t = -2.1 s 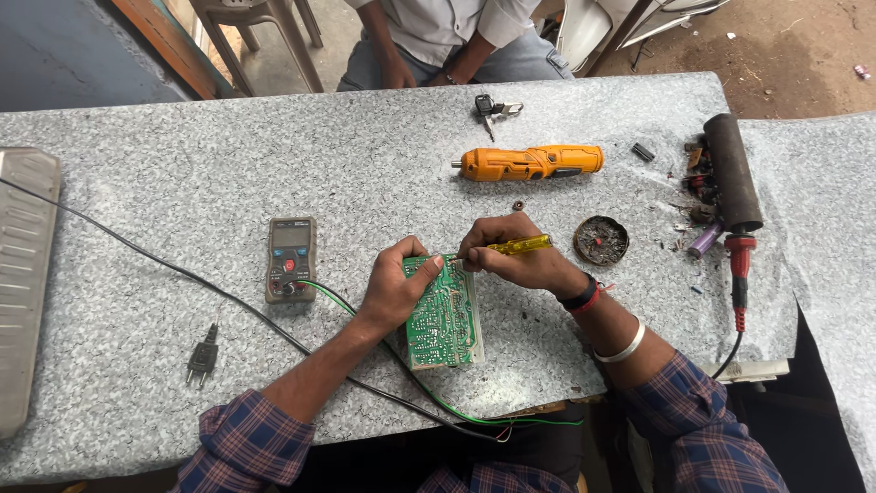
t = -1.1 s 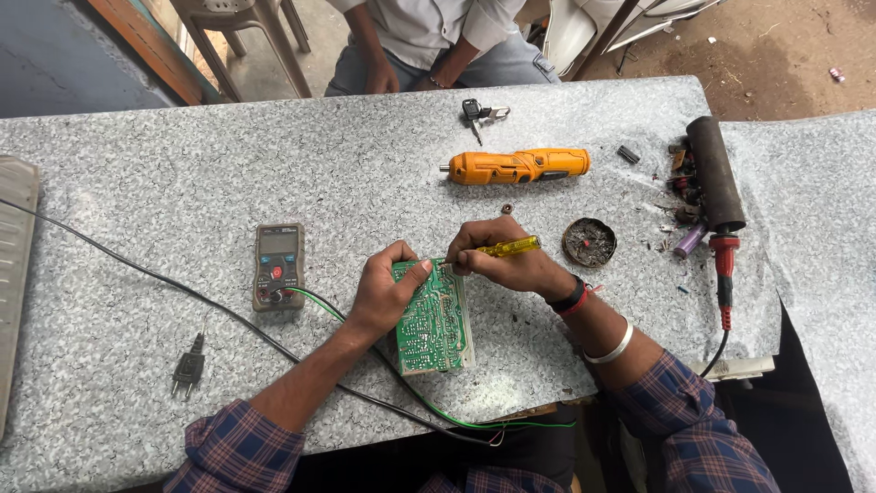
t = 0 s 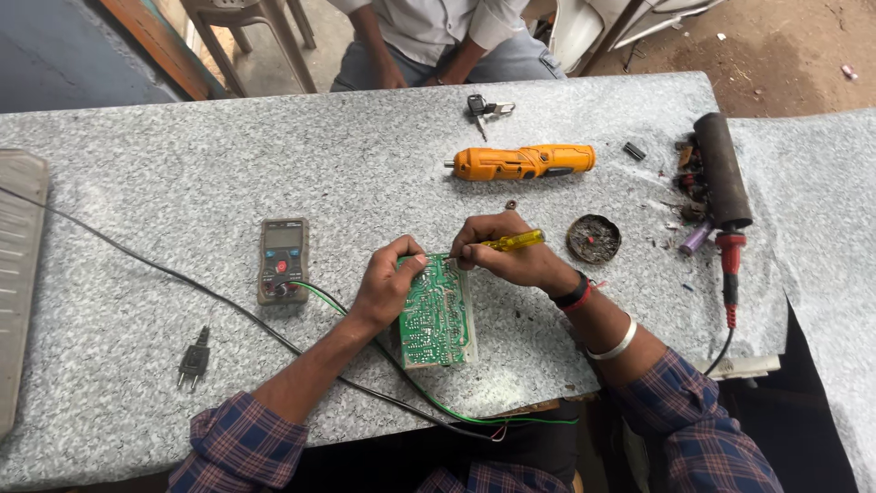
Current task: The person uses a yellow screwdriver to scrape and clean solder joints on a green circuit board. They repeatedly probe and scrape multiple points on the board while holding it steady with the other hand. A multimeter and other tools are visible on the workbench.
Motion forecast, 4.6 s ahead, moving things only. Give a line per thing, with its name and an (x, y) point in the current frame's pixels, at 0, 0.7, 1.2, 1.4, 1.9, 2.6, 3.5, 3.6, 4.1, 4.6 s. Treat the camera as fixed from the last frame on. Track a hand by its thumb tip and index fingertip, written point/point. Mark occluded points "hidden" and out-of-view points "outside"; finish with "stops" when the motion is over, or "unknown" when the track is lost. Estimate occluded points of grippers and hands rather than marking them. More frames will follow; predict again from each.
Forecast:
green circuit board: (437, 312) (439, 311) (434, 318) (428, 323) (426, 330) (448, 318) (448, 325) (440, 328) (446, 313) (459, 314)
yellow screwdriver: (502, 244) (502, 245) (501, 242) (501, 236) (503, 250) (512, 248) (512, 259) (509, 256) (511, 239) (519, 246)
left hand: (424, 259)/(421, 269) (433, 261)/(424, 270) (436, 271)/(420, 273) (431, 271)/(416, 274) (429, 278)/(417, 286) (450, 271)/(438, 276) (449, 268)/(439, 279) (442, 268)/(434, 281) (439, 250)/(433, 268) (446, 254)/(439, 270)
right hand: (466, 253)/(460, 257) (466, 252)/(461, 258) (469, 254)/(462, 258) (474, 252)/(463, 255) (475, 268)/(456, 270) (475, 261)/(466, 262) (463, 262)/(451, 273) (465, 247)/(454, 272) (472, 236)/(468, 254) (486, 250)/(464, 251)

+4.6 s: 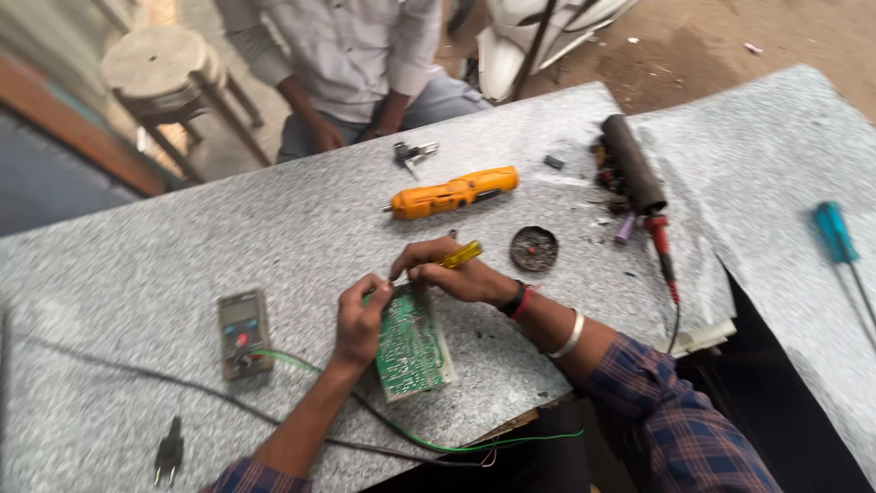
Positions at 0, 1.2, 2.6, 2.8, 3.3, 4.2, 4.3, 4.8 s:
green circuit board: (411, 340) (406, 337) (391, 300) stops
yellow screwdriver: (448, 263) (448, 255) (440, 236) (436, 238) (432, 243) stops
left hand: (386, 286)/(384, 302) (387, 283)/(386, 301) (344, 254)/(360, 276) (340, 253)/(365, 274) (323, 254)/(367, 276) stops
right hand: (418, 274)/(399, 279) (419, 267)/(408, 280) (410, 247)/(402, 256) (407, 251)/(399, 263) (400, 253)/(395, 263) (404, 260)/(408, 274) stops

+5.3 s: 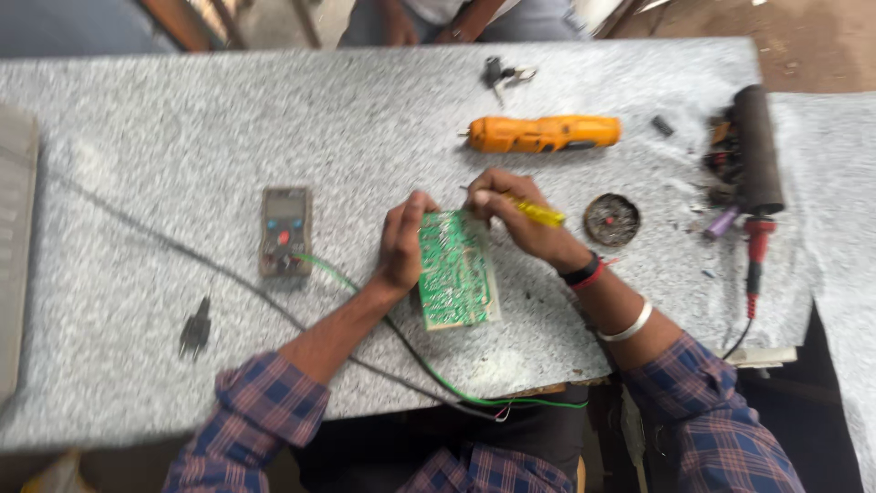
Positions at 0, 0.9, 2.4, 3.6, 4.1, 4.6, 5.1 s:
green circuit board: (457, 268) (463, 287) (498, 298) (505, 302) (495, 290) (500, 290) (493, 285)
yellow screwdriver: (524, 208) (521, 220) (526, 224) (518, 227) (517, 217) (530, 214) (532, 212)
left hand: (414, 197)/(434, 223) (411, 211)/(442, 227) (473, 260)/(482, 252) (471, 273)/(474, 271) (465, 267)/(466, 257) (477, 272)/(472, 256) (479, 266)/(472, 255)
right hand: (477, 196)/(475, 205) (481, 235)/(492, 219) (477, 239)/(494, 232) (472, 234)/(495, 236) (472, 221)/(491, 220) (481, 220)/(506, 220) (479, 214)/(508, 216)

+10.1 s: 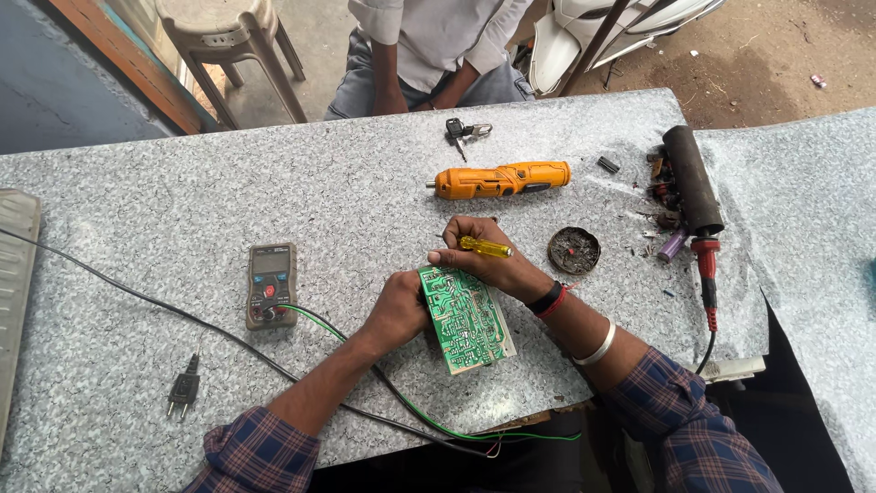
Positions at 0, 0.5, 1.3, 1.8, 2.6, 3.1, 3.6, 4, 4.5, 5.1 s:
left hand: (445, 302)/(445, 302) (447, 302)/(445, 301) (443, 307)/(440, 303) (448, 318)/(443, 308) (446, 313)/(443, 302) (447, 313)/(444, 306) (446, 314)/(445, 307) (435, 300)/(451, 274) (423, 264)/(442, 248) (444, 287)/(446, 280)

